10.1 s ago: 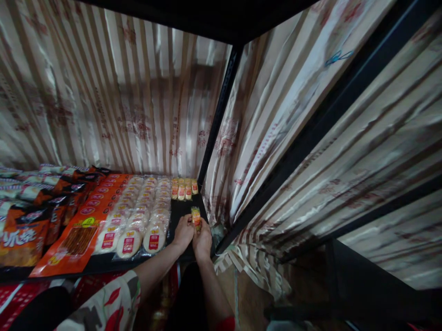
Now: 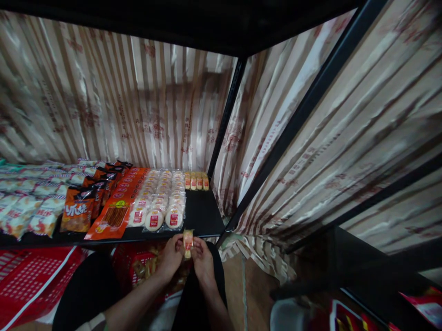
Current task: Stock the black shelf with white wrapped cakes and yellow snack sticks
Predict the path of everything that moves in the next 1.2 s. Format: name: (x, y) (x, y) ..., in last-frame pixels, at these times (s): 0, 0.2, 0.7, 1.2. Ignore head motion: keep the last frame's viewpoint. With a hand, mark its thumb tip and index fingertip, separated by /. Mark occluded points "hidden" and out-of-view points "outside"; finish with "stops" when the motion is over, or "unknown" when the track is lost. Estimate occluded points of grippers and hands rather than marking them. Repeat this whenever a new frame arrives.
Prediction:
yellow wrapped snack stick: (188, 244) (193, 234) (198, 217) (201, 208)
left hand: (182, 247)/(186, 238) (186, 239)/(190, 229) (196, 223)/(199, 215) (200, 212)/(202, 206)
right hand: (191, 246)/(191, 240) (195, 238)/(195, 232) (202, 224)/(201, 216) (205, 217)/(204, 208)

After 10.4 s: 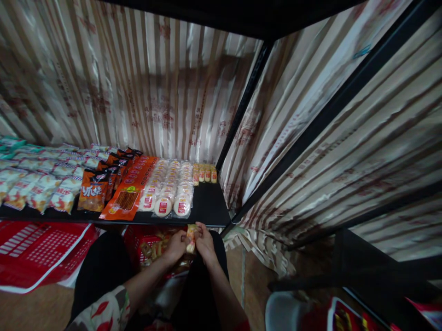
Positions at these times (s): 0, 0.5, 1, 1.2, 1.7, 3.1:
yellow wrapped snack stick: (191, 238) (202, 221) (212, 206) (212, 203) (211, 196) (207, 178)
left hand: (189, 238)/(190, 240) (199, 222)/(200, 224) (207, 208)/(209, 210) (208, 206)/(208, 207) (206, 202)/(204, 198) (205, 188)/(205, 187)
right hand: (196, 232)/(195, 224) (206, 220)/(206, 217) (212, 216)/(213, 208) (210, 214)/(212, 205) (210, 205)/(211, 199) (207, 189)/(207, 184)

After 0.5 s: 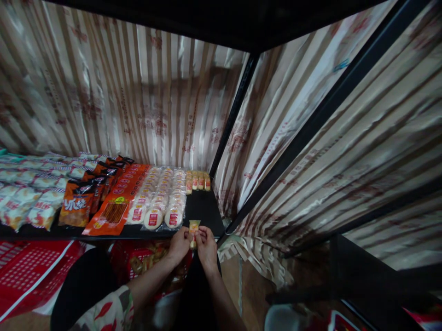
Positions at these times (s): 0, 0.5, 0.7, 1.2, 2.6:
yellow wrapped snack stick: (193, 234) (204, 217) (204, 213) (203, 205) (199, 186)
left hand: (191, 233)/(192, 236) (199, 218)/(201, 220) (200, 216)/(201, 217) (199, 211)/(197, 207) (197, 196)/(198, 195)
right hand: (198, 232)/(199, 228) (204, 227)/(206, 218) (203, 225)/(205, 215) (203, 215)/(204, 208) (200, 197)/(200, 192)

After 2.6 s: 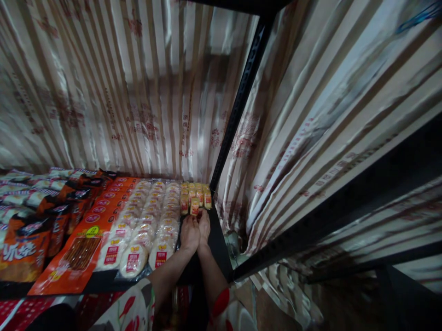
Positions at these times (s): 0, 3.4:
left hand: (193, 220)/(194, 216) (218, 268)/(212, 253)
right hand: (198, 220)/(197, 212) (184, 270)/(178, 259)

